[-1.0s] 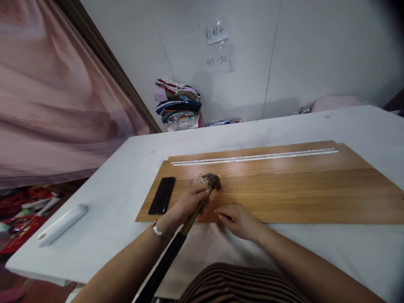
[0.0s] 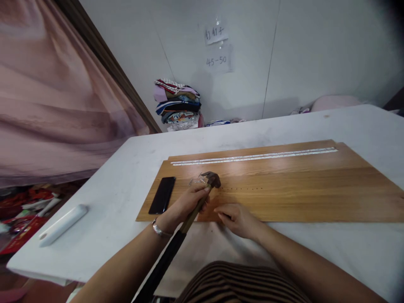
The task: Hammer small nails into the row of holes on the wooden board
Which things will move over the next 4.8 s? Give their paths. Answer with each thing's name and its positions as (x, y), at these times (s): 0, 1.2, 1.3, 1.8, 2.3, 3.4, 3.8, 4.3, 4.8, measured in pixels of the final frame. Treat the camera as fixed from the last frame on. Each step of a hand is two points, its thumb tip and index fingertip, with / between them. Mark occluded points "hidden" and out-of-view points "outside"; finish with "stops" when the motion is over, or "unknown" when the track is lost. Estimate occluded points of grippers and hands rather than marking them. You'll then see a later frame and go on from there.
claw hammer with yellow and black handle: (185, 228) (186, 228) (185, 228) (185, 228) (185, 226) (256, 201) (260, 195) (256, 208) (256, 215)
left hand: (211, 189)/(210, 195) (211, 189)/(210, 195) (212, 190)/(210, 195) (211, 189)/(209, 195) (211, 187)/(209, 193) (237, 161)/(234, 168) (228, 176)/(236, 180) (203, 202)/(205, 206) (206, 199)/(207, 202)
right hand: (221, 215)/(212, 214) (220, 215)/(212, 214) (221, 215)/(212, 214) (221, 215)/(212, 213) (220, 213)/(213, 213) (246, 182)/(235, 183) (250, 188)/(239, 183) (242, 200)/(234, 194) (241, 208)/(233, 199)

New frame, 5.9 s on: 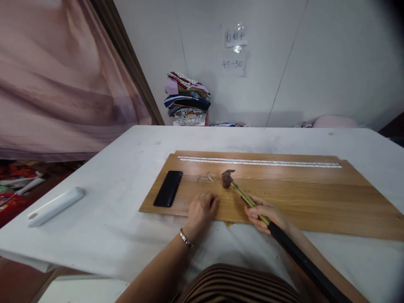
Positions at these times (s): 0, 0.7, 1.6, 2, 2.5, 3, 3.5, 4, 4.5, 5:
right hand: (250, 212)/(239, 197) (251, 212)/(240, 198) (251, 215)/(241, 198) (251, 215)/(241, 201) (251, 214)/(240, 198) (250, 213)/(242, 201) (250, 214)/(241, 201) (251, 215)/(241, 200) (251, 214)/(244, 204) (250, 214)/(242, 201)

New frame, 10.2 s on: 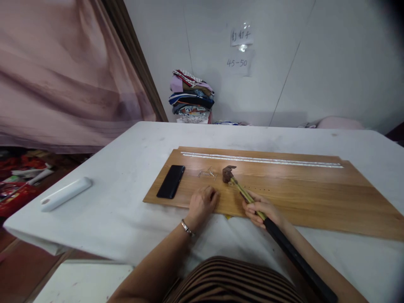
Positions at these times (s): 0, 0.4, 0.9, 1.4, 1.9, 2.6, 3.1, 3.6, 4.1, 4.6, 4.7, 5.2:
left hand: (217, 192)/(214, 199) (217, 193)/(214, 199) (217, 193)/(214, 199) (217, 193)/(214, 199) (217, 193)/(214, 199) (217, 193)/(214, 198) (215, 192)/(214, 197) (213, 181)/(214, 182) (212, 179)/(212, 181) (209, 176)/(210, 178) (214, 174)/(216, 175) (205, 176)/(206, 179)
right hand: (248, 208)/(244, 199) (248, 207)/(242, 196) (249, 207)/(242, 195) (248, 207)/(243, 197) (249, 207)/(244, 197) (249, 208)/(240, 193) (248, 208)/(239, 196) (247, 208)/(238, 194) (247, 207)/(240, 197) (248, 207)/(237, 192) stops

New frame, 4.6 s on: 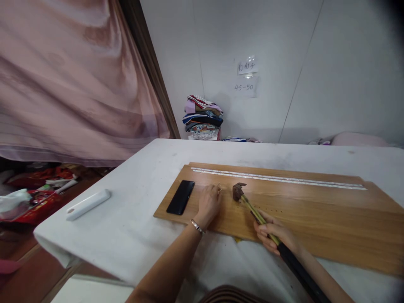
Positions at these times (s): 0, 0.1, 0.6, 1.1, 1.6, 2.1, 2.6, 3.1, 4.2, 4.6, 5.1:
left hand: (218, 193)/(220, 194) (224, 191)/(225, 192) (214, 192)/(216, 196) (230, 214)/(233, 215) (226, 208)/(226, 212) stops
right hand: (259, 228)/(248, 211) (259, 228)/(248, 211) (261, 228)/(249, 210) (262, 228)/(253, 214) (261, 229)/(253, 215) (260, 229)/(253, 219) (260, 230)/(256, 220) (260, 229)/(254, 218) (260, 230)/(253, 218) (258, 229)/(254, 222) (259, 229)/(252, 217)

